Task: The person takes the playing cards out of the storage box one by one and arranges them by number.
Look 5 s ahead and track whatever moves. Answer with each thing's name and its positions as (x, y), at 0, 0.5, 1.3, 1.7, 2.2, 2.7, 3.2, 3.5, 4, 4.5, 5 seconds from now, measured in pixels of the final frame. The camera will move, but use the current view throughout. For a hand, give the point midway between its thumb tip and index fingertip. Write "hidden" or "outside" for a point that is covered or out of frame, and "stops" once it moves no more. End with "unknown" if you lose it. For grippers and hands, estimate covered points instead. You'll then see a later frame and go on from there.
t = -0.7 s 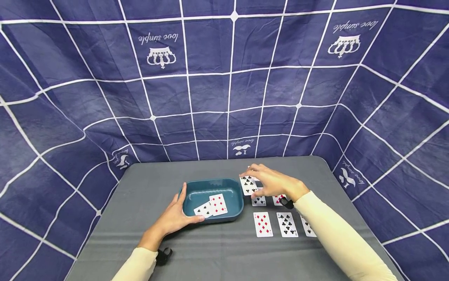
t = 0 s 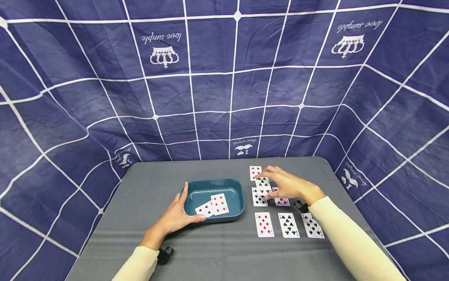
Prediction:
seven of clubs playing card: (263, 185) (269, 186) (282, 188) (289, 190) (298, 194) stops
right hand: (259, 190) (265, 190) (279, 193) (286, 195) (295, 200) (298, 203) (298, 203) (295, 199) (281, 193) (255, 189) (232, 192)

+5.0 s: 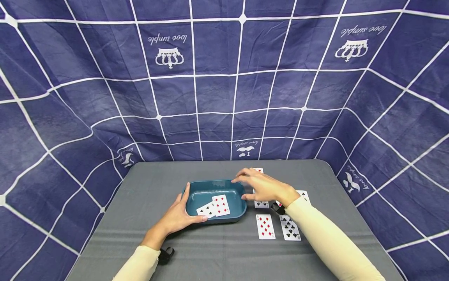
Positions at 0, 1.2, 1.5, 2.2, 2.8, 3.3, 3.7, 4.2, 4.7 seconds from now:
six of diamonds playing card: (221, 205) (221, 205) (221, 205) (219, 206) (219, 201) (224, 192) (234, 184) (251, 178) (263, 173)
right hand: (234, 193) (213, 213) (213, 213) (214, 212) (214, 206) (218, 196) (230, 188) (248, 181) (261, 176)

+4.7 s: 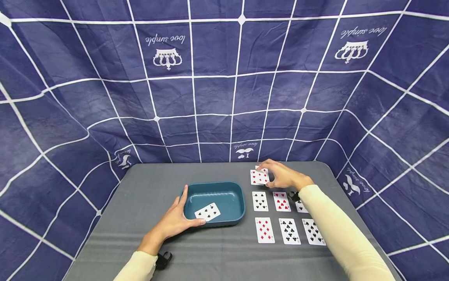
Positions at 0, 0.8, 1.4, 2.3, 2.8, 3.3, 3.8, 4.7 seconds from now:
six of diamonds playing card: (262, 176) (274, 176) stops
right hand: (260, 178) (273, 182) (274, 183) (275, 182) (269, 174) (249, 175) (228, 182) (203, 211)

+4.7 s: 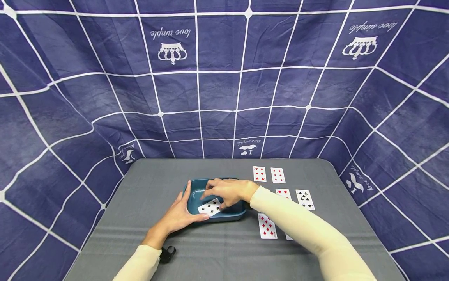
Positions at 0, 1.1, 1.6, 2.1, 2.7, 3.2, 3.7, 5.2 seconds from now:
six of spades playing card: (210, 208) (209, 209) (209, 208) (209, 206) (210, 205) (211, 202) (216, 196) (243, 180)
right hand: (207, 207) (204, 217) (205, 216) (203, 212) (204, 211) (205, 207) (208, 200) (237, 182)

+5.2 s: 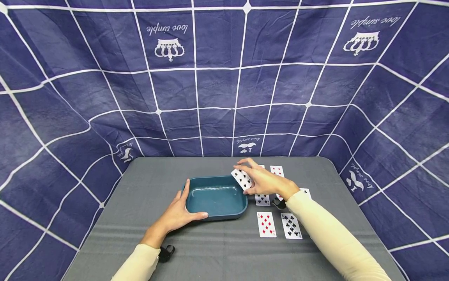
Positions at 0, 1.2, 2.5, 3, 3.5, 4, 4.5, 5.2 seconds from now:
six of spades playing card: (242, 179) (263, 173) (288, 169) (295, 171) stops
right hand: (236, 181) (258, 179) (283, 172) (291, 174) (293, 176) stops

